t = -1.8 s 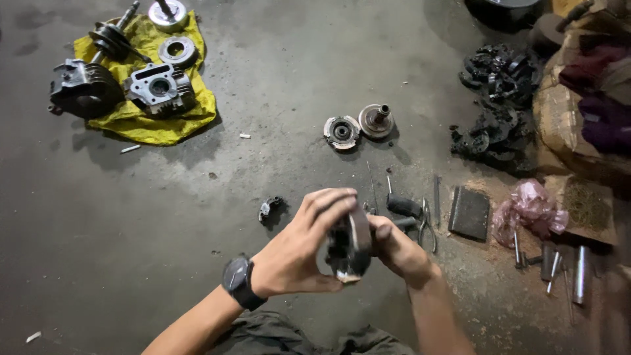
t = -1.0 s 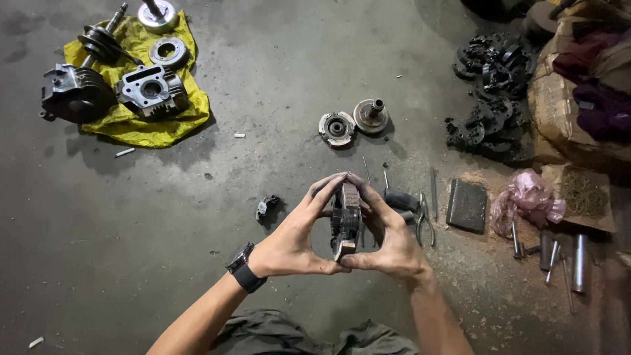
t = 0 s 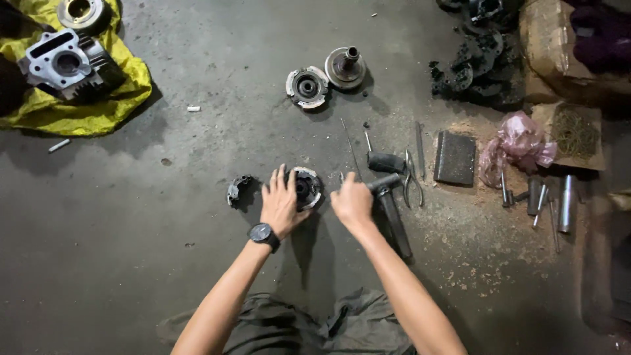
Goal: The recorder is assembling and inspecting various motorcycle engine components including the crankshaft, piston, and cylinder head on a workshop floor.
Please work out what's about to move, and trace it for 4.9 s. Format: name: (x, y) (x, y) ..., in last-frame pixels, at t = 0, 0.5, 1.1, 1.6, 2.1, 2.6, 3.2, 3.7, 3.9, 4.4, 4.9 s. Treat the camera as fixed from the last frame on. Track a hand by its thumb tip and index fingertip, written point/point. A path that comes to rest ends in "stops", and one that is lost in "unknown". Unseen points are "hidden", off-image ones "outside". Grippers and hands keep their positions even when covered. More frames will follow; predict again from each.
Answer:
round centrifugal clutch assembly: (302, 189) (303, 191) (306, 190) (308, 186) (307, 185) (311, 186) (298, 182) (182, 115) (185, 78) (135, 38) (135, 38)
metal pliers: (341, 181) (344, 186) (342, 180) (345, 182) (344, 184) (354, 177) (337, 174) (338, 163) stops
left hand: (308, 212)/(291, 169) (317, 210)/(291, 169) (314, 208)/(291, 168) (313, 215)/(299, 167) (315, 201)/(293, 166) (322, 209)/(297, 167) (306, 210)/(282, 162) (189, 121)/(155, 91) (193, 85)/(162, 55) (184, 53)/(151, 28) (243, 134)/(227, 106)
right hand: (338, 192)/(351, 180) (339, 184)/(343, 182) (333, 172)/(329, 174) (338, 174)/(334, 169) (330, 174)/(324, 171) (339, 166)/(337, 165) (325, 176)/(345, 169) (287, 161)/(273, 139) (284, 161)/(273, 139) (283, 153)/(272, 134) (241, 194)/(243, 191)

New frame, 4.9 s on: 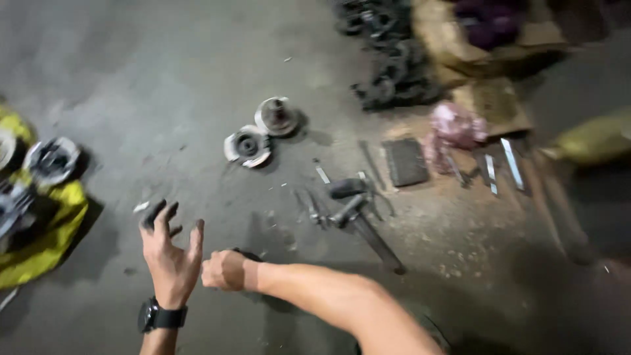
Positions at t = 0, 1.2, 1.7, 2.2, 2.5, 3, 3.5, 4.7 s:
metal pliers: (314, 208) (314, 208) (314, 208) (298, 194) (296, 201) (326, 184) (358, 167) hidden
curved clutch shoe: (219, 268) (378, 105) stops
thin metal rod: (299, 200) (299, 200) (299, 200) (290, 180) (280, 186) (356, 145) (356, 140) hidden
black-handled pick tool: (345, 187) (345, 187) (345, 187) (345, 187) (345, 187) (345, 187) (366, 155) hidden
left hand: (198, 222)/(172, 201) (285, 226)/(278, 207) (292, 237)/(285, 220) (297, 255)/(291, 238) (302, 259)/(294, 242) (301, 258)/(295, 243) (290, 257)/(284, 242) unknown
right hand: (217, 270)/(218, 265) (374, 108)/(375, 105) (363, 163)/(366, 163) (295, 192)/(301, 181) (292, 199)/(298, 185) (341, 168)/(351, 163) (352, 182)/(372, 163) unknown

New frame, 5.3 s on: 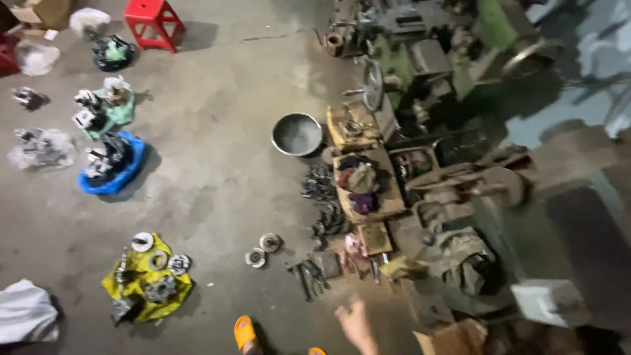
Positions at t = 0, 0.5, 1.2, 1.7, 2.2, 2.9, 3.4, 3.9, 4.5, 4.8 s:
white woven sack: (26, 314) (26, 314) (26, 314) (26, 314) (26, 314) (26, 314) outside outside outside outside
left hand: (272, 340)/(265, 325) (210, 302)/(206, 299) (197, 309)/(194, 314) outside outside outside outside outside outside outside
right hand: (340, 307)/(353, 297) (263, 295)/(266, 290) unknown

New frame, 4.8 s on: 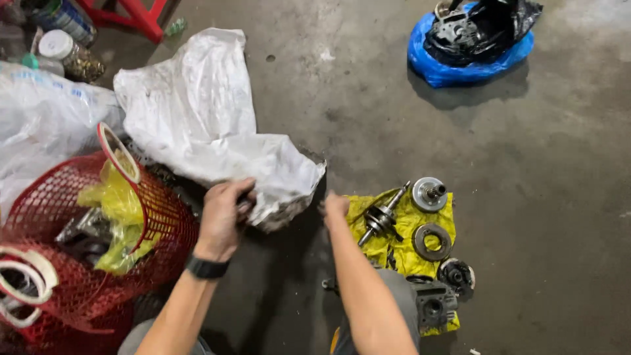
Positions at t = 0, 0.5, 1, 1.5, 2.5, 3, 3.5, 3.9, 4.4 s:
white woven sack: (212, 128) (218, 135) (146, 181) outside hidden hidden hidden hidden hidden
left hand: (247, 182)/(250, 196) (221, 193)/(219, 204) (84, 242)/(108, 234) outside unknown
right hand: (331, 191)/(332, 198) (331, 191)/(332, 197) (345, 149)/(338, 159) outside unknown

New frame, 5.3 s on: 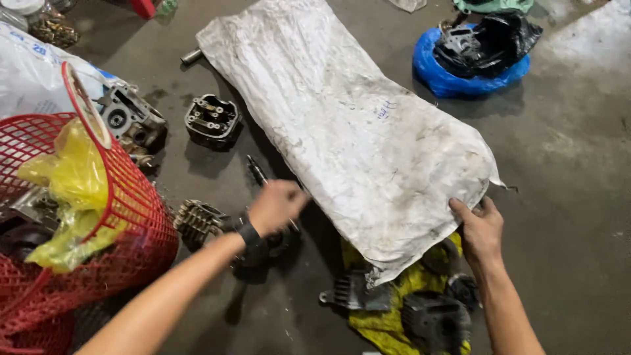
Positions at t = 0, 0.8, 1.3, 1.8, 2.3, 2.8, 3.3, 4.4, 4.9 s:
white woven sack: (355, 138) (366, 148) (361, 141) (323, 82) (315, 103) (348, 76) (388, 86) (462, 182) (380, 124)
left hand: (304, 195)/(297, 197) (325, 153)/(320, 135) (306, 205)/(309, 163) (272, 147)/(267, 166) (285, 178)/(297, 170) (337, 196)/(341, 170) (259, 79)/(195, 43) (411, 88)/(398, 90) (279, 22)/(249, 21)
right hand: (450, 200)/(464, 189) (490, 225)/(503, 225) (504, 205)/(506, 200) outside (343, 161)/(366, 143) (424, 86)/(410, 79) outside outside/(600, 284) (511, 158)/(503, 158)

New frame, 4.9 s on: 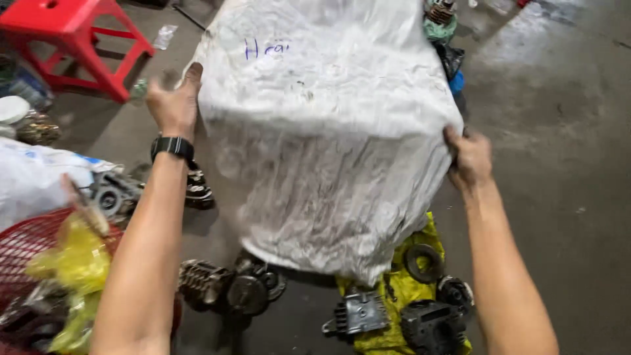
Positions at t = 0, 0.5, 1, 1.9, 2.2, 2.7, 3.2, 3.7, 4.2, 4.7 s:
white woven sack: (325, 133) (299, 122) (269, 95) (257, 114) (267, 117) (257, 119) (262, 123) (282, 147) (284, 125) (290, 120)
crankshaft with piston: (258, 264) (258, 264) (258, 264) (246, 224) (223, 222) (220, 223) (210, 251) (188, 265) (230, 121) (289, 84)
left hand: (202, 67)/(176, 74) (164, 86)/(147, 75) (211, 166)/(222, 136) (223, 179)/(229, 171) (229, 175)/(236, 165) (225, 187)/(232, 169) (232, 197)/(238, 175) (258, 223)/(268, 218) (260, 206)/(251, 182) (269, 226)/(252, 194)
right hand: (451, 131)/(446, 132) (422, 85)/(434, 74) (361, 153)/(361, 132) (236, 254)/(230, 247) (280, 234)/(261, 212) (281, 223)/(278, 193) (279, 247)/(276, 216) (328, 247)/(346, 213) (295, 155)/(315, 144) (288, 142)/(305, 126)

